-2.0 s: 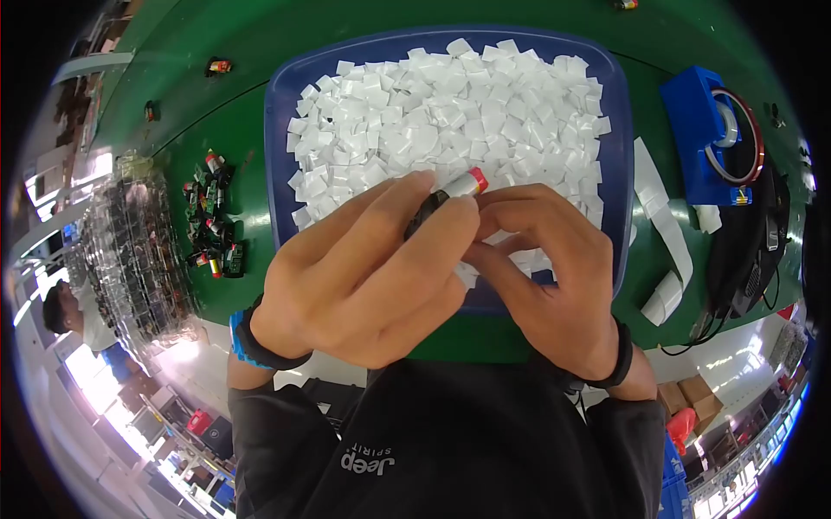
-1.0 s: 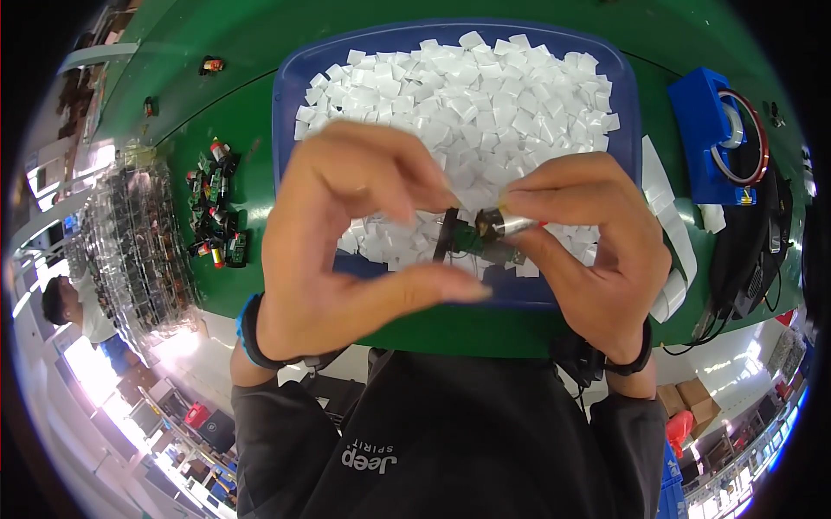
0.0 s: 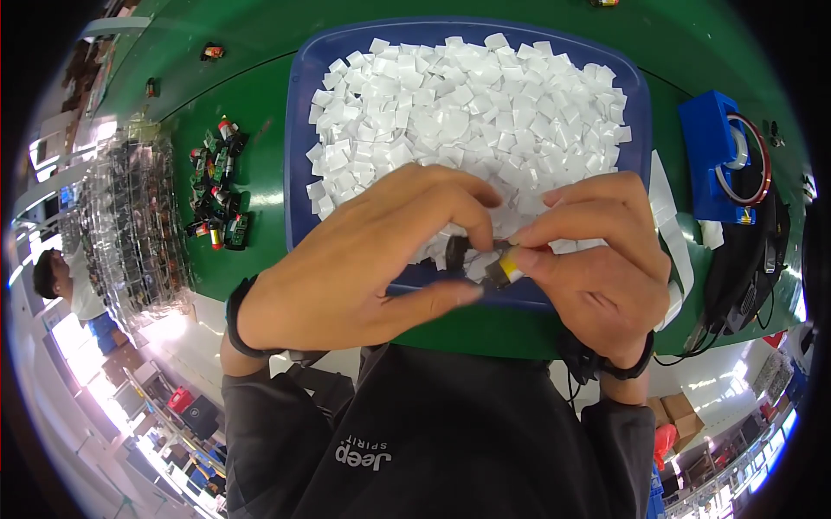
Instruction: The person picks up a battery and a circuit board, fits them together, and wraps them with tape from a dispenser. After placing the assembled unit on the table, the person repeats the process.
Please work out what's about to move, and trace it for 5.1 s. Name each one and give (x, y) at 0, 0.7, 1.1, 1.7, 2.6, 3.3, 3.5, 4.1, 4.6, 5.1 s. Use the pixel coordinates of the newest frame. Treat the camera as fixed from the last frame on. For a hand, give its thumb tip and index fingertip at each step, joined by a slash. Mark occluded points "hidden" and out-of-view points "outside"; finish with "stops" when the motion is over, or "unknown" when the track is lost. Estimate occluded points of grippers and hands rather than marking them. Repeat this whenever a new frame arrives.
battery and circuit board assembly with red end: (486, 261) (515, 246) (505, 230) (502, 229) (476, 235) (480, 229) (496, 227) (467, 200) (461, 135) outside
left hand: (456, 280)/(476, 232) (488, 238)/(491, 216) (482, 245)/(504, 206) (484, 266)/(494, 205) (478, 259)/(486, 196) (468, 241)/(493, 188) (456, 235)/(498, 189) (486, 202)/(479, 168) (496, 155)/(490, 144) outside
right hand: (519, 262)/(541, 262) (524, 268)/(540, 246) (520, 255)/(533, 228) (522, 236)/(521, 236) (515, 276)/(546, 222) (511, 249)/(513, 218) (517, 239)/(519, 207) (527, 236)/(551, 170) (513, 236)/(534, 181) (516, 228)/(518, 190)

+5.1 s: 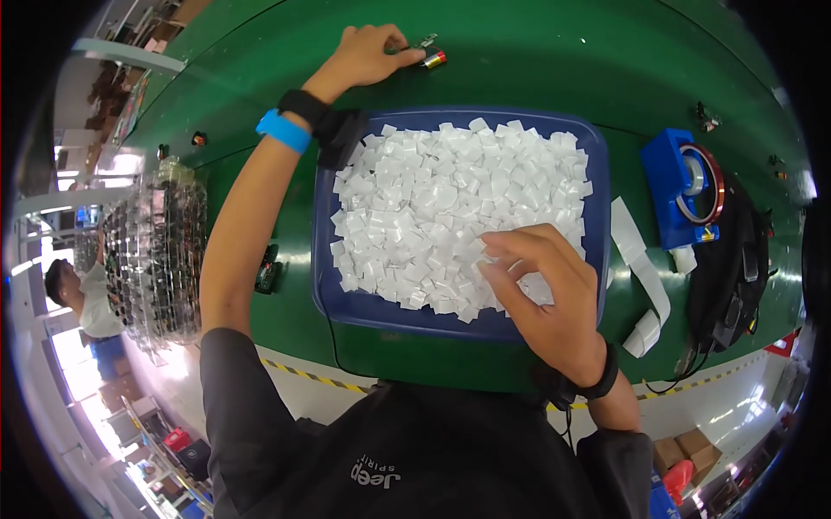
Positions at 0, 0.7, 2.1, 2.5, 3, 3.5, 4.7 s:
battery and circuit board assembly with red end: (395, 47) (452, 216) (467, 241) (471, 234) (469, 253) (465, 261) (478, 255)
left hand: (413, 55)/(396, 37) (404, 241)/(456, 199) (439, 247)/(454, 233) (447, 262)/(456, 234) (450, 255)/(471, 231) (459, 298)/(479, 253) (458, 291)/(465, 244)
right hand: (493, 274)/(490, 244) (501, 263)/(488, 243) (501, 270)/(498, 247) (514, 253)/(517, 217) (498, 277)/(510, 274) (503, 288)/(500, 271) (498, 283)/(519, 238)

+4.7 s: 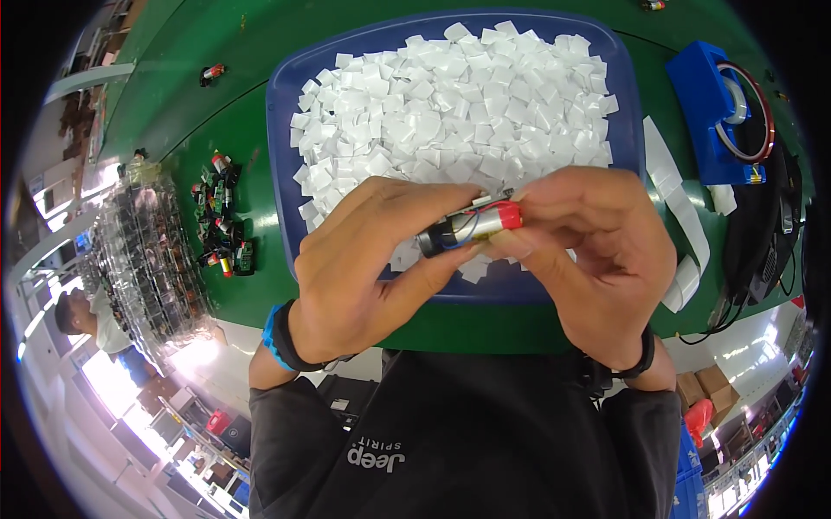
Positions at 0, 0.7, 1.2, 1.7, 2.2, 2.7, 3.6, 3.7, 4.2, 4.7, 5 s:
battery and circuit board assembly with red end: (470, 224) hidden hidden hidden (218, 69) stops
battery and circuit board assembly with red end: (222, 163) (227, 161) (229, 159) (231, 123) (474, 230) (488, 204) (497, 214) (493, 193) (474, 162) (483, 183) (477, 174)
left hand: (456, 252)/(457, 189) (307, 4)/(319, 15) (227, 169)/(212, 162) (232, 156)/(224, 140) (425, 255)/(433, 211) (441, 252)/(453, 254) (451, 262)/(448, 218) (407, 167)/(422, 143) (441, 223)/(457, 165) (454, 236)/(467, 178) (464, 211)/(463, 184)
right hand: (509, 242)/(535, 176) (521, 217)/(512, 173) (518, 228)/(514, 195) (509, 228)/(504, 201) (495, 252)/(484, 203) (512, 213)/(505, 174) (532, 193)/(535, 151) (534, 201)/(539, 159) (538, 210)/(539, 177) (516, 228)/(515, 214) (531, 207)/(528, 191)

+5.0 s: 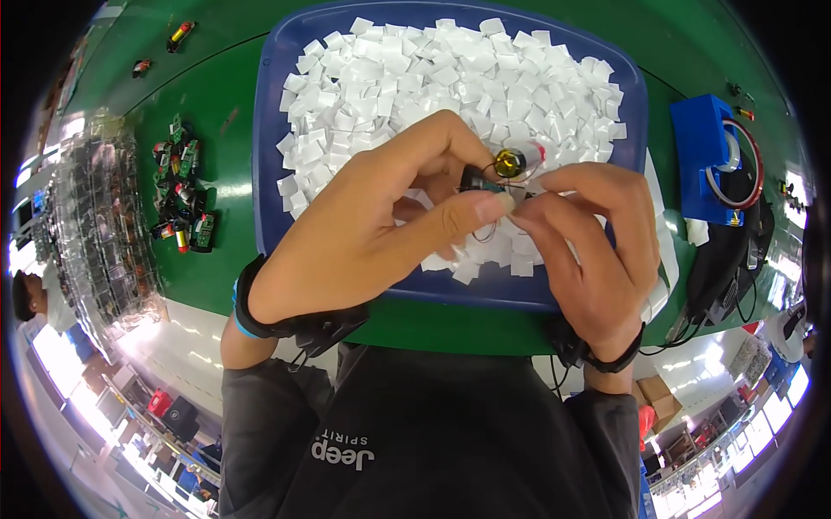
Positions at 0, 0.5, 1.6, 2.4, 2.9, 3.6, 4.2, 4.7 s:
battery and circuit board assembly with red end: (500, 175) (504, 172) (499, 199) (503, 220) (493, 212) (516, 213) (508, 207) (490, 179)
left hand: (483, 211)/(481, 182) (483, 211)/(469, 181) (468, 213)/(471, 193) (473, 149)/(508, 181) (477, 229)/(499, 181) (485, 226)/(513, 175) (481, 244)/(511, 188) (488, 203)/(477, 133)
right hand: (538, 215)/(546, 201) (526, 216)/(543, 194) (527, 216)/(532, 171) (520, 230)/(541, 238) (508, 246)/(537, 220) (525, 254)/(551, 229) (522, 235)/(548, 206) (542, 278)/(594, 218)

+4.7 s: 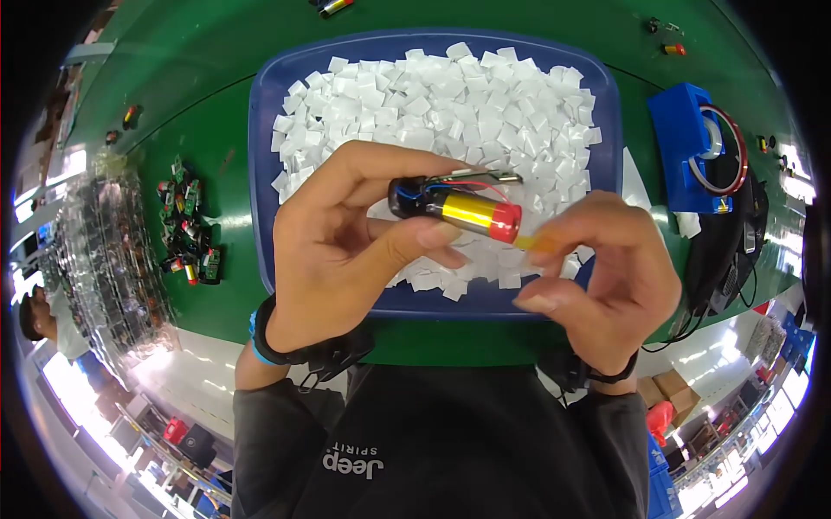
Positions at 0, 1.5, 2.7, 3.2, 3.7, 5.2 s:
battery and circuit board assembly with red end: (457, 205) (466, 222) (449, 246) (447, 251) (462, 262) (469, 222)
left hand: (454, 228)/(443, 162) (453, 238)/(454, 176) (473, 253)/(412, 197) (480, 273)/(395, 197) (486, 286)/(448, 189) (455, 251)/(447, 181)
right hand: (518, 292)/(562, 230) (531, 243)/(540, 218) (529, 264)/(542, 236) (515, 257)/(501, 224) (536, 263)/(490, 209) (500, 277)/(544, 210)

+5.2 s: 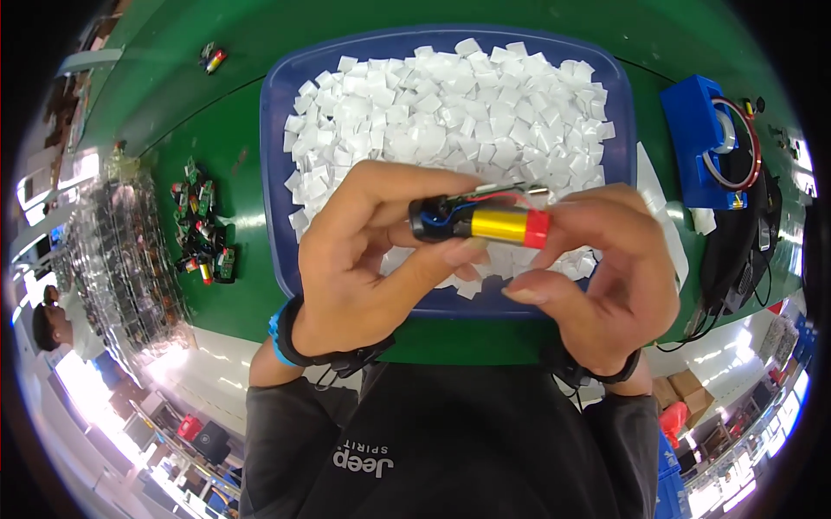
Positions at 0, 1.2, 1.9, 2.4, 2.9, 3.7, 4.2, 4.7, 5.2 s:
battery and circuit board assembly with red end: (480, 219) (492, 230) (503, 226) (515, 222) (478, 240) (492, 214) (494, 206) (501, 221) (506, 229)
left hand: (467, 248)/(457, 177) (484, 248)/(474, 194) (441, 248)/(482, 193) (463, 234)/(486, 187) (462, 238)/(485, 220) (457, 198)/(475, 206) (460, 216)/(470, 204) (453, 223)/(478, 231) (153, 94)/(147, 89)
right hand: (513, 275)/(556, 206) (520, 253)/(540, 201) (525, 240)/(537, 209) (538, 212)/(522, 202) (502, 284)/(537, 187) (518, 247)/(533, 195) (503, 262)/(512, 238) (517, 248)/(522, 247) (541, 242)/(551, 243)

